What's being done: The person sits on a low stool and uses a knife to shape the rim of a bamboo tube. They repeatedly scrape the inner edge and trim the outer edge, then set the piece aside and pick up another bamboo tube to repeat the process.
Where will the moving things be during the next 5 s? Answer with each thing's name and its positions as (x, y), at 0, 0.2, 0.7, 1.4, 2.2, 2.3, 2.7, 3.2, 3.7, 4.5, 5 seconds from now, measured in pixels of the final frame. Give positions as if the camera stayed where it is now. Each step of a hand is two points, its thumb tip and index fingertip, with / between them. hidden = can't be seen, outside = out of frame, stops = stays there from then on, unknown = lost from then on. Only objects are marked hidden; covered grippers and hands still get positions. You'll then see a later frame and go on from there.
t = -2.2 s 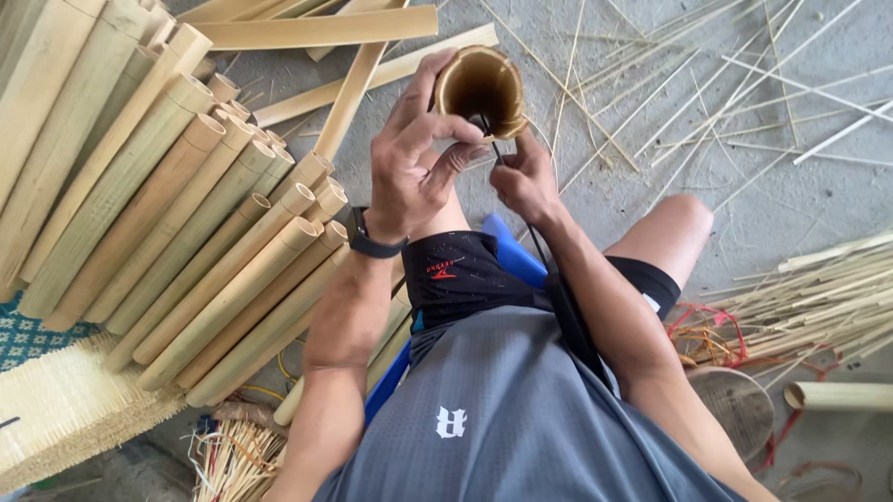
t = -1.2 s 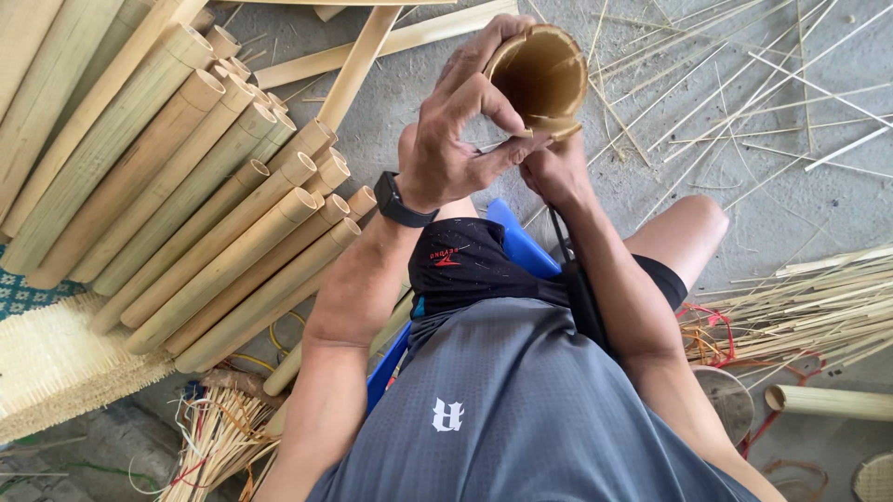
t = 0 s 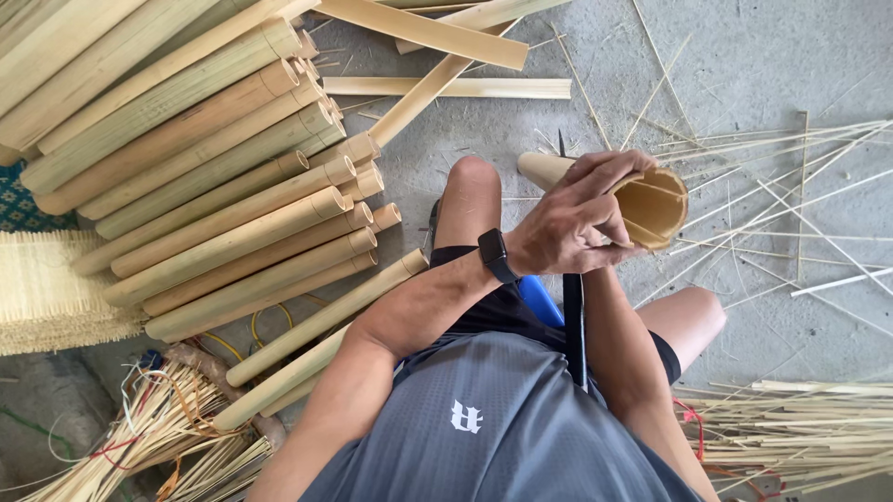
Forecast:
long black-handled knife: (573, 279) (573, 282) (660, 278) (633, 149) (582, 234) (579, 237) (576, 237) (580, 235) (580, 237) (599, 244) (589, 232)
notched bamboo tube: (614, 195) (616, 195) (515, 155) (537, 215) (534, 158) (536, 153) (544, 142) (550, 137) (555, 129) (582, 151) (581, 138)
split bamboo half: hidden hidden (740, 220) (533, 16) (536, 32) stops
left hand: (638, 251)/(615, 225) (641, 248)/(610, 224) (564, 205)/(532, 192) (559, 263)/(562, 252) (563, 200)/(560, 191) (561, 192)/(559, 182) (557, 179)/(565, 160) (561, 174)/(570, 159) (571, 172)/(570, 155) (590, 191)/(600, 176) (588, 179)/(591, 160)
right hand: (636, 227)/(632, 170) (652, 242)/(647, 157) (676, 217)/(682, 232) (623, 67)/(604, 42) (567, 245)/(594, 161) (562, 236)/(590, 154) (563, 234)/(590, 153) (565, 235)/(592, 152) (566, 222)/(591, 154) (586, 244)/(635, 157) (582, 221)/(623, 149)

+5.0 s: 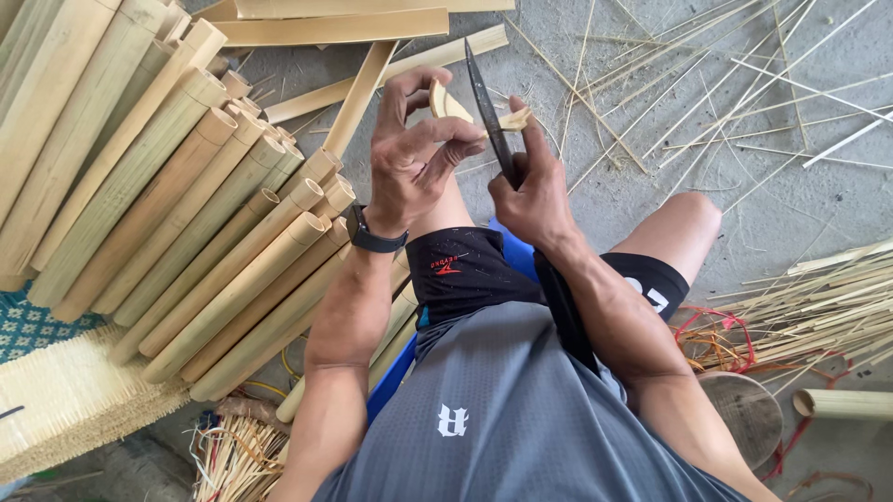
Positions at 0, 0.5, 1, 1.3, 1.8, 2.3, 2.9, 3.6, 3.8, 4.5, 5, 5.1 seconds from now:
long black-handled knife: (519, 192) (515, 202) (516, 207) (525, 189) (514, 203) (518, 211) (517, 210) (528, 201) (538, 200) (537, 232) (537, 203) (532, 207)
notched bamboo tube: (458, 109) (476, 128) (482, 136) (477, 123) (497, 130) (497, 140) (504, 133) (521, 118) (517, 118) (533, 138) (527, 117) (527, 121)
left hand: (483, 147)/(474, 127) (487, 154)/(488, 135) (494, 167)/(489, 150) (486, 148)/(483, 134) (491, 160)/(492, 138) (488, 169)/(479, 151) (486, 162)/(492, 145) (498, 150)/(493, 136) (498, 153)/(495, 142) (512, 169)/(510, 158) (503, 153)/(498, 145) (507, 157)/(503, 146)
right hand: (509, 185)/(521, 100) (508, 210)/(532, 102) (506, 209)/(523, 90) (514, 190)/(531, 103) (510, 212)/(537, 104) (496, 190)/(510, 101) (514, 216)/(550, 108) (504, 173)/(518, 105) (527, 203)/(547, 112) (523, 218)/(570, 102) (529, 211)/(562, 111) (529, 214)/(573, 107)

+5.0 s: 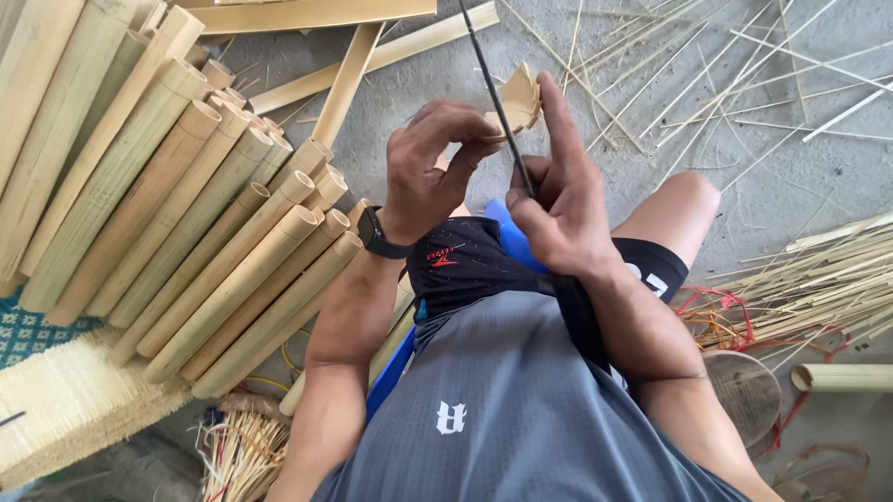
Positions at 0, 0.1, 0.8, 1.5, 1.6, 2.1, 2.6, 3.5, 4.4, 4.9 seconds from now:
long black-handled knife: (530, 192) (524, 197) (526, 202) (524, 197) (521, 197) (532, 206) (531, 194) (521, 200) (512, 189) (567, 216)
notched bamboo tube: (516, 103) (517, 107) (511, 102) (518, 106) (515, 107) (515, 111) (505, 91) (512, 101) (495, 74) (444, 24)
left hand: (493, 142)/(486, 134) (497, 146)/(492, 134) (499, 153)/(495, 141) (503, 149)/(498, 138) (501, 148)/(499, 138) (506, 158)/(504, 145) (495, 136)/(480, 126) (496, 151)/(494, 134) (497, 143)/(478, 112) outside
right hand: (522, 201)/(554, 95) (522, 204)/(565, 90) (505, 179)/(531, 84) (521, 203)/(564, 85) (520, 208)/(563, 89) (522, 213)/(559, 86) (518, 188)/(537, 90) (515, 208)/(553, 90) (486, 147)/(493, 79) (556, 230)/(566, 169)

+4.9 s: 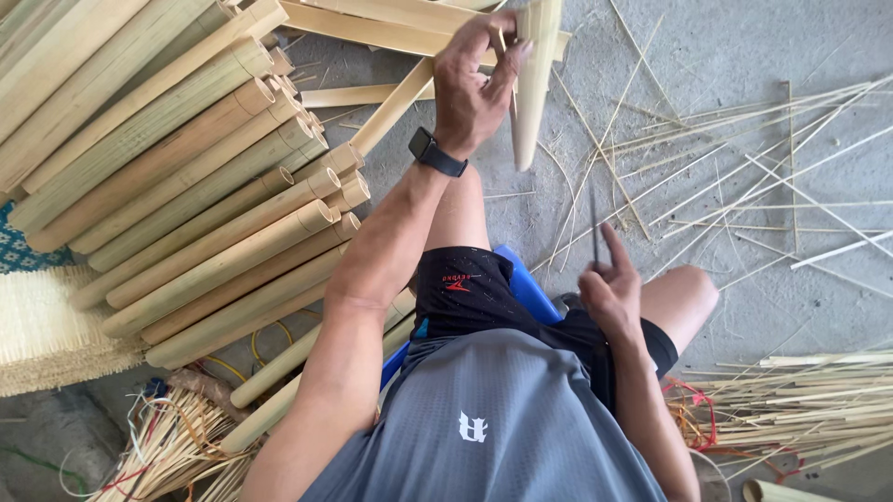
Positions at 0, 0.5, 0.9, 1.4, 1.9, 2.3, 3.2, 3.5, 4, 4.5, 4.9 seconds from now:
long black-handled knife: (597, 268) (599, 298) (569, 290) (531, 274) (469, 236) (495, 242) (593, 310) (644, 341) (686, 337) (692, 333) (731, 285)
notched bamboo tube: (533, 70) (436, 25) hidden hidden hidden hidden outside stops
whole pale bamboo tube: (220, 269) (220, 269) (220, 269) (220, 269) (220, 269) (222, 262) (186, 155) outside (587, 87) (626, 232) (638, 238)
blue plastic stool: (527, 287) (527, 287) (527, 287) (527, 287) (527, 287) (527, 287) (527, 287) (527, 287) (527, 287) (527, 287) (505, 315)
left hand: (523, 37)/(522, 26) (641, 67)/outside (307, 324)/(229, 248) (223, 278)/(160, 245) (218, 185)/(181, 168) (315, 200)/(316, 187) (125, 185)/(116, 167) (396, 55)/(329, 38) (661, 122)/(645, 77) (594, 254)/(595, 189) (532, 295)/(525, 284)
right hand: (585, 278)/(605, 225) (585, 289)/(600, 253) (554, 290)/(558, 258) (521, 283)/(521, 248) (452, 237)/(453, 194) (478, 242)/(482, 202) (586, 266)/(585, 267) (652, 292)/(652, 305) (707, 293)/(704, 252) (705, 258)/(718, 214) (722, 245)/(737, 201)

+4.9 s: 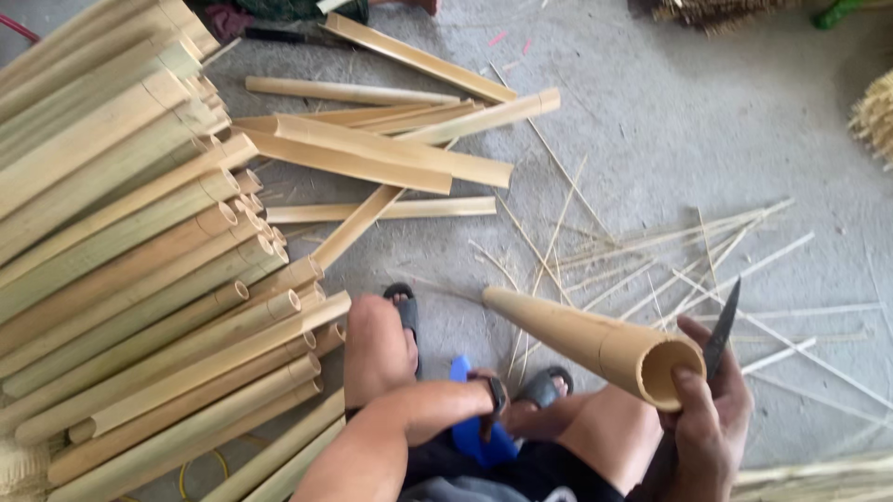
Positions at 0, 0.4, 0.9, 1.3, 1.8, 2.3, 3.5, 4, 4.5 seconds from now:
long black-handled knife: (691, 404) (687, 383) (646, 412) (626, 455) (613, 456) (623, 394) (637, 414) (598, 371) (589, 372)
whole pale bamboo tube: (600, 343) (601, 332) (581, 368) (581, 383) (602, 331) (635, 270) (618, 249) (615, 253) (614, 264)
blue plastic stool: (477, 425) (464, 428) (483, 406) stops
left hand: (504, 402)/(496, 390) (494, 398)/(490, 386) (541, 350)/(543, 299) (590, 373)/(580, 358) (571, 316)/(578, 300) (603, 291)/(606, 269) (590, 277)/(594, 261) (587, 287)/(605, 269) (599, 301)/(605, 281)
right hand: (676, 366)/(681, 323) (673, 355)/(679, 320) (635, 375)/(642, 327) (632, 386)/(627, 332) (595, 405)/(632, 323) (604, 354)/(660, 269) (619, 374)/(652, 296) (587, 336)/(651, 265) (574, 344)/(628, 268)

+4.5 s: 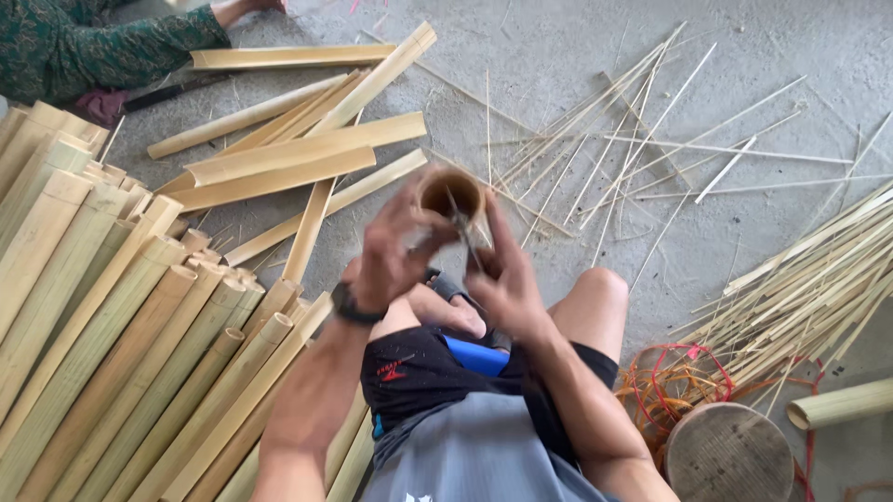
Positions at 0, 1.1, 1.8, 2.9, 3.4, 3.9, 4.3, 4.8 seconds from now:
left hand: (459, 239)/(450, 220) (459, 251)/(449, 236) (449, 240)/(447, 220) (448, 241)/(441, 227) (454, 241)/(452, 222) (444, 239)/(434, 225) (443, 242)/(442, 221) (448, 250)/(441, 237)
right hand: (474, 282)/(492, 194) (471, 293)/(489, 193) (468, 287)/(493, 197) (474, 286)/(486, 196) (470, 293)/(495, 196) (461, 273)/(474, 196) (469, 286)/(488, 197) (463, 296)/(480, 202)

